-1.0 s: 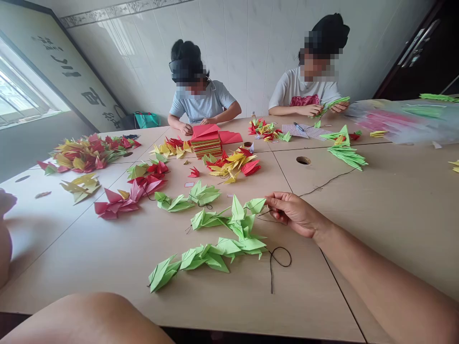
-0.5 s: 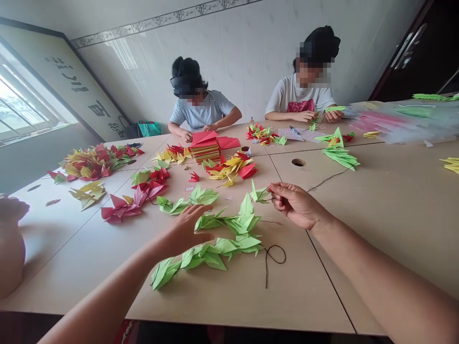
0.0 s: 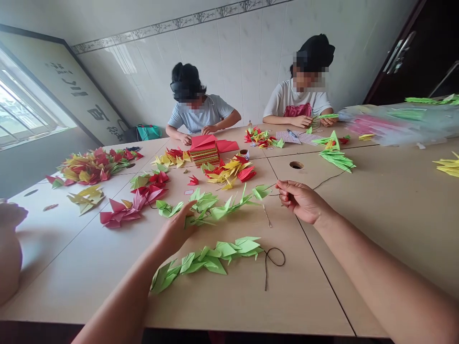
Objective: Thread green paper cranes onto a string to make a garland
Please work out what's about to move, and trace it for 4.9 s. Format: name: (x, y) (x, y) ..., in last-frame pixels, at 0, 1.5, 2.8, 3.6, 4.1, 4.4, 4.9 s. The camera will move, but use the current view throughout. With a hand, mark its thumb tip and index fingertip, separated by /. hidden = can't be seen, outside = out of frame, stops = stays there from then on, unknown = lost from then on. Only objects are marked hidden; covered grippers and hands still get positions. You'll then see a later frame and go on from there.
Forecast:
green paper crane garland on black string: (222, 210) (217, 214) (229, 208) (238, 215) (231, 216) stops
left hand: (194, 225)/(197, 202) (194, 227)/(193, 211) (240, 219)/(234, 208) (241, 220)/(241, 221) (204, 219)/(205, 206) (196, 231)/(201, 213) (193, 230)/(199, 217)
right hand: (274, 180)/(276, 189) (249, 212)/(258, 216) (259, 201)/(262, 204) (259, 206)/(264, 213) (259, 206)/(267, 213) (260, 208)/(269, 214) (259, 207)/(270, 215)

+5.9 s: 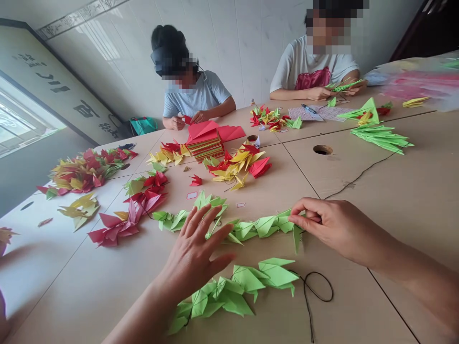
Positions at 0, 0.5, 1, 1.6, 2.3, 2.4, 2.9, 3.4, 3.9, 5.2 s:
green paper crane garland on black string: (251, 229) (257, 228) (269, 226) (270, 227) (257, 222) (254, 222) (248, 218) (247, 217) (249, 211) (238, 227)
thin wire threading needle: hidden hidden hidden hidden (281, 233) (280, 233) (274, 229) (286, 239) (303, 244) (303, 244)
left hand: (229, 249)/(231, 227) (255, 255)/(250, 220) (288, 255)/(281, 213) (289, 247)/(284, 226) (255, 219)/(252, 225) (254, 218)/(251, 223) (249, 217)/(250, 220) (249, 221)/(250, 221) (263, 214)/(266, 209) (181, 249)/(180, 246)
right hand: (289, 216)/(297, 223) (290, 214)/(298, 222) (294, 200)/(300, 213) (295, 202)/(299, 212) (312, 188)/(307, 195) (316, 179)/(310, 187) (282, 241)/(283, 240) (309, 235)/(309, 242) (295, 224)/(298, 229) (285, 206)/(285, 206)

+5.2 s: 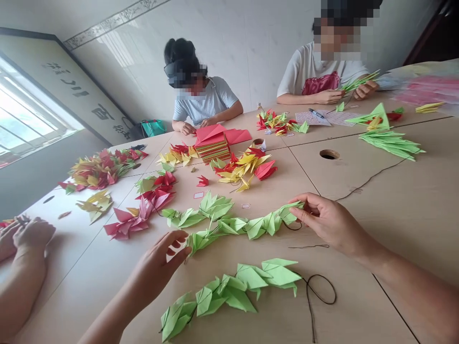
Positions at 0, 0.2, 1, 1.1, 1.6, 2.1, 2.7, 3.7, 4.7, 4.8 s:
green paper crane garland on black string: (242, 226) (242, 227) (244, 227) (240, 227) (242, 216) (260, 208) (254, 209) (252, 213) (260, 206) (261, 206)
left hand: (188, 244)/(187, 242) (193, 234)/(196, 231) (201, 240)/(202, 220) (200, 250)/(199, 228) (217, 225)/(215, 211) (245, 191)/(245, 180) (250, 200)/(250, 184) (254, 203)/(247, 204) (233, 189)/(237, 193) (230, 186)/(237, 187)
right hand: (289, 208)/(289, 208) (288, 209)/(288, 209) (286, 212)/(286, 212) (285, 213)/(285, 213) (269, 231)/(265, 230) (250, 238)/(244, 221) (257, 193)/(261, 200) (253, 205)/(262, 209) (264, 179)/(264, 186) (264, 181)/(263, 190)

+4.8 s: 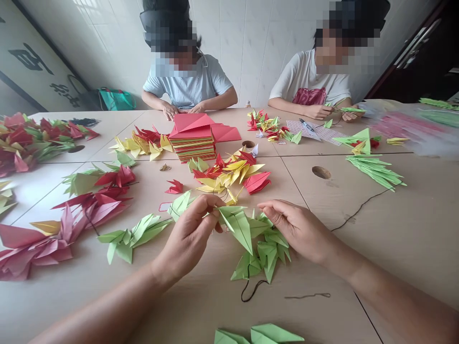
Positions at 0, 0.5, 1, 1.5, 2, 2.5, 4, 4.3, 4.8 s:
green paper crane garland on black string: (257, 243) (255, 255) (254, 259) (253, 258) (255, 253) (255, 259) (261, 278) (261, 278) (263, 282)
left hand: (216, 209)/(225, 211) (216, 206)/(223, 203) (224, 215)/(233, 218) (221, 206)/(219, 202) (217, 200)/(216, 200) (213, 196)/(208, 194) (235, 232)/(243, 237) (237, 233)/(247, 236) (238, 227)/(245, 237)
right hand: (263, 206)/(257, 214) (254, 228)/(246, 229) (251, 244)/(245, 244) (250, 243)/(247, 233) (248, 247)/(245, 211) (250, 251)/(240, 237) (256, 227)/(253, 210) (259, 233)/(255, 229) (263, 236)/(244, 229)

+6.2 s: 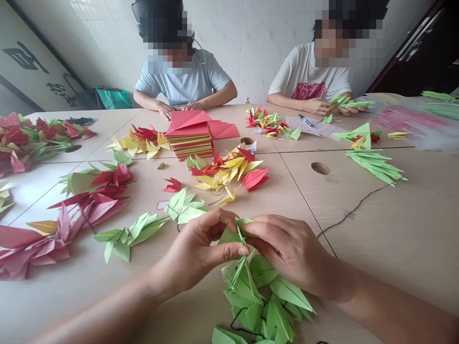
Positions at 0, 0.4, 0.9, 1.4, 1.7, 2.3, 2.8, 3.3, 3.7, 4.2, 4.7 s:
left hand: (253, 247)/(237, 238) (242, 230)/(234, 236) (245, 234)/(234, 236) (239, 235)/(233, 232) (239, 234)/(232, 233) (241, 236)/(237, 232) (245, 236)/(233, 237) (239, 236)/(234, 237) (243, 229)/(233, 238) (239, 232)/(230, 237) (243, 239)/(236, 230)
right hand: (252, 234)/(242, 234) (255, 236)/(245, 240) (253, 236)/(244, 240) (251, 236)/(245, 240) (250, 234)/(245, 239) (254, 250)/(242, 239) (254, 240)/(248, 244) (255, 238)/(246, 242) (255, 234)/(245, 239) (256, 239)/(243, 243) (255, 231)/(246, 235)

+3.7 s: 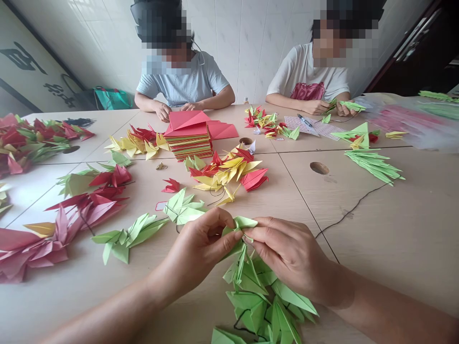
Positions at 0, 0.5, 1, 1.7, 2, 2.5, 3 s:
left hand: (242, 230)/(232, 239) (237, 232)/(229, 237) (242, 239)/(235, 231) (233, 245)/(232, 235) (237, 245)/(233, 236) (238, 245)/(232, 235) (232, 245)/(232, 235)

